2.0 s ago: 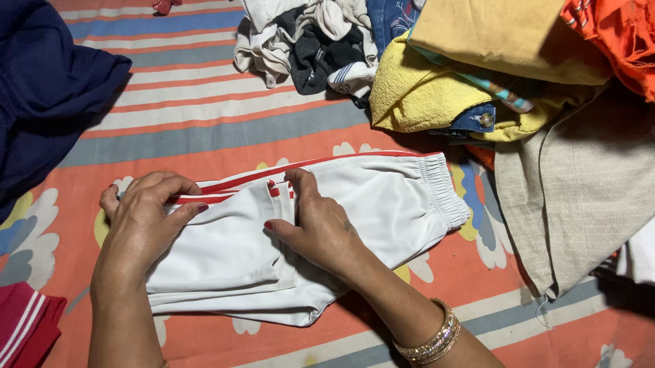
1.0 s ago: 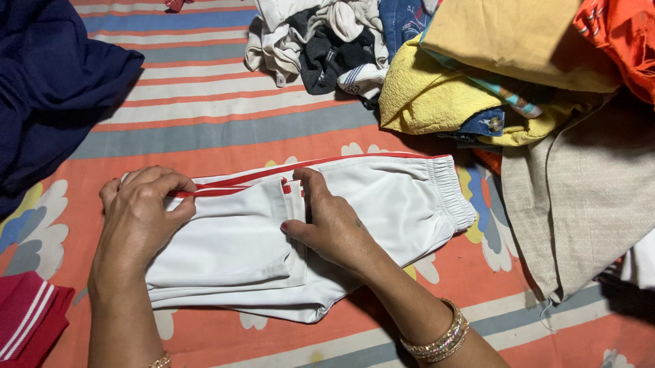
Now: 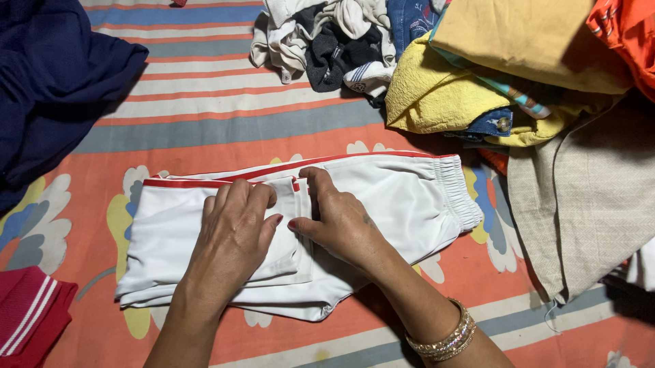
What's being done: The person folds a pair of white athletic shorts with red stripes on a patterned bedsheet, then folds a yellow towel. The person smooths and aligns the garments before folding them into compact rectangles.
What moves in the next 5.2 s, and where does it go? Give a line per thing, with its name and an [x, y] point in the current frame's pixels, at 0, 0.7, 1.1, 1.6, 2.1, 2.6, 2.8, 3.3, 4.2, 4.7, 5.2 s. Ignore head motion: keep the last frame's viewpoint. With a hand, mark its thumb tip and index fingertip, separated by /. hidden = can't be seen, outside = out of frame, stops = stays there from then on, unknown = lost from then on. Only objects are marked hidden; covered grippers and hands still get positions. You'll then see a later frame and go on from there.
left hand: [276, 222]/[271, 201] [244, 198]/[246, 188] [268, 220]/[257, 186] [216, 175]/[224, 170] [235, 188]/[240, 184] [267, 207]/[251, 182] [277, 214]/[254, 182] [281, 242]/[269, 179] [307, 287]/[297, 261] [300, 276]/[292, 277] [314, 276]/[307, 267]
right hand: [291, 227]/[307, 175] [295, 222]/[309, 182] [284, 223]/[305, 215] [280, 241]/[307, 247] [282, 274]/[306, 274] [281, 215]/[285, 232] [278, 222]/[289, 222] [276, 218]/[275, 196] [292, 188]/[281, 184] [292, 191]/[281, 183] [292, 216]/[282, 181]

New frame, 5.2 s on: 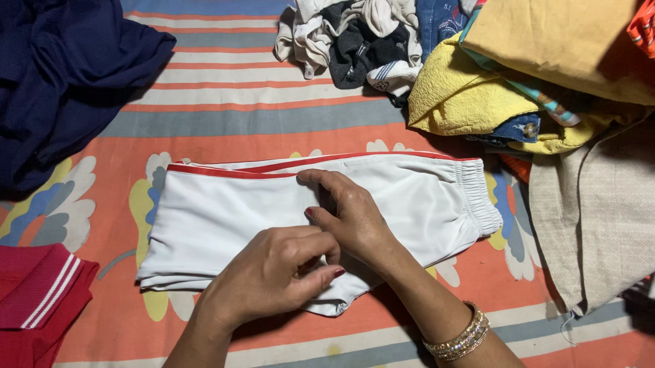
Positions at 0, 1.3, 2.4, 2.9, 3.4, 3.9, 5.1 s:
left hand: [331, 271]/[324, 262] [306, 236]/[288, 173] [321, 240]/[292, 176] [314, 242]/[289, 184] [313, 247]/[293, 174] [321, 229]/[295, 170] [330, 236]/[306, 182]
right hand: [309, 211]/[301, 175] [300, 220]/[328, 225] [319, 206]/[332, 192] [288, 225]/[295, 178] [282, 238]/[301, 179] [356, 179]/[353, 139] [470, 190]/[469, 173]

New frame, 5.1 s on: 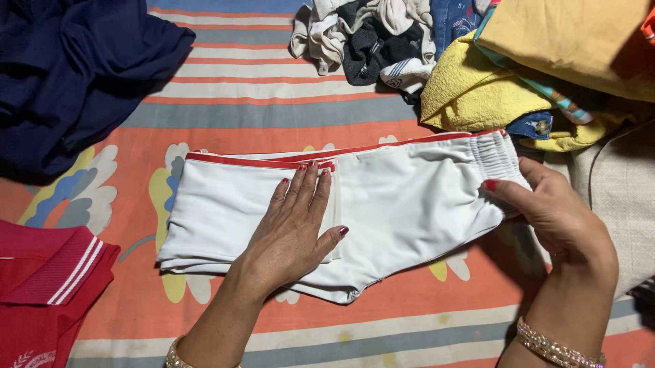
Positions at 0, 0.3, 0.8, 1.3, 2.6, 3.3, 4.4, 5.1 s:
white shorts with red stripes: [343, 215] [354, 205] [272, 192] [239, 199] [245, 207] [253, 212] [258, 217] [255, 218]
left hand: [344, 227]/[322, 174] [349, 223]/[328, 166] [230, 173]/[250, 152] [162, 185]/[164, 131] [181, 188]/[174, 146] [189, 193]/[164, 149] [338, 269]/[315, 162] [338, 260]/[302, 164]
right hand: [486, 186]/[485, 171] [498, 170]/[502, 133] [286, 259]/[278, 198] [334, 194]/[332, 151] [302, 205]/[316, 137] [331, 169]/[330, 124] [301, 156]/[308, 153] [306, 152]/[319, 119]

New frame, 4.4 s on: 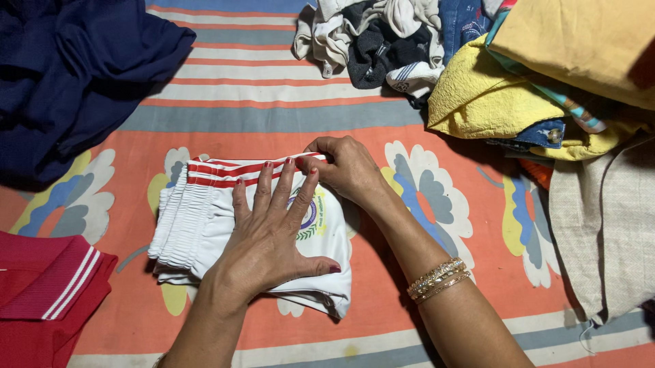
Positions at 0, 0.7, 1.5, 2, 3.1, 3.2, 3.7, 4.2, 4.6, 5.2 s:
white shorts with red stripes: [256, 227] [254, 228] [252, 221] [240, 217] [36, 304] stops
left hand: [338, 278]/[314, 169] [338, 269]/[301, 170] [184, 189]/[178, 180] [176, 190]/[157, 156] [108, 200]/[112, 175] [127, 186]/[133, 157] [377, 172]/[373, 145] [361, 155]/[362, 130] [368, 157]/[362, 134] [387, 167]/[379, 143]
right hand: [300, 162]/[307, 159] [305, 159]/[318, 125] [292, 205]/[339, 144] [303, 224]/[309, 155] [203, 242]/[215, 178] [273, 202]/[288, 155] [396, 163]/[417, 129] [453, 142]/[486, 107] [483, 142]/[510, 134] [493, 116]/[479, 116]

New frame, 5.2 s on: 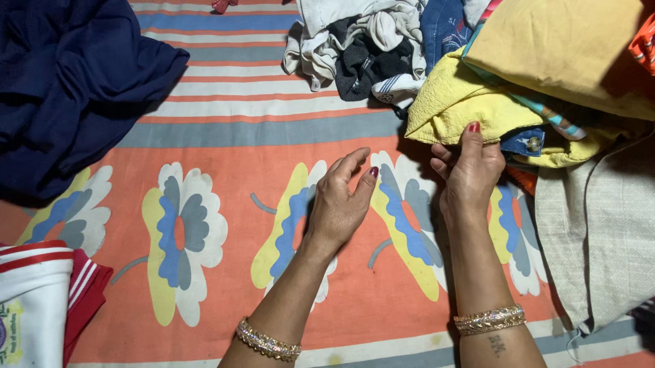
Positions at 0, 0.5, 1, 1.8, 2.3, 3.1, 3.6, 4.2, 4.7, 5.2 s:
yellow textured cloth: [463, 107] [452, 122] [462, 132] [399, 136] [410, 147] [237, 172] [282, 199] [278, 194] [274, 194] [286, 191]
blue denim jeans: [443, 31] [443, 31] [443, 31] [443, 31] [443, 31] [433, 76] [455, 67] [445, 73] stops
teal and pink floral garment: [537, 106] [537, 106] [537, 106] [537, 77] [504, 116] [494, 138] [506, 120] [488, 120] stops
mustard tan garment: [561, 55] [561, 55] [561, 55] [598, 61] [560, 78] stops
left hand: [372, 174]/[365, 151] [387, 147]/[405, 146] [418, 155]/[431, 139] [134, 133]/[180, 162] [278, 132]/[264, 128] [268, 154]/[237, 104] [333, 254]/[346, 164] [333, 223]/[346, 147] [330, 202]/[344, 139] [305, 194]/[332, 134]
right hand: [472, 123]/[460, 124] [401, 164]/[395, 171] [509, 138]/[522, 120] [520, 127]/[574, 112] [383, 224]/[407, 176] [391, 168]/[391, 138] [432, 144]/[429, 102] [401, 157]/[409, 119] [360, 211]/[361, 145] [399, 161]/[383, 137]

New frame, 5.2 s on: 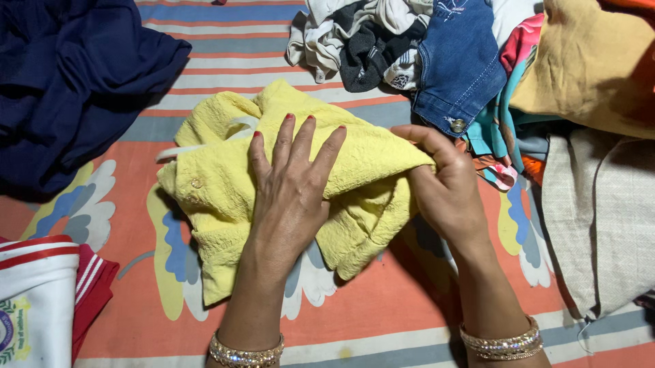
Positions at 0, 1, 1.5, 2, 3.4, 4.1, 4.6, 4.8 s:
yellow textured cloth: [292, 189] [304, 187] [303, 188] [306, 185] [372, 159] [332, 168] [358, 155] [309, 130]
left hand: [311, 192]/[339, 130] [334, 176]/[351, 152] [337, 169]/[336, 148] [310, 161]/[320, 136] [238, 162]/[240, 119] [340, 235]/[295, 138] [286, 179]/[269, 128] [192, 148]/[177, 88]
right hand: [409, 158]/[393, 132] [409, 166]/[398, 135] [382, 167]/[386, 144] [408, 173]/[417, 116] [480, 136]/[522, 122] [367, 187]/[413, 110] [419, 141]/[410, 121] [522, 147]/[531, 117]

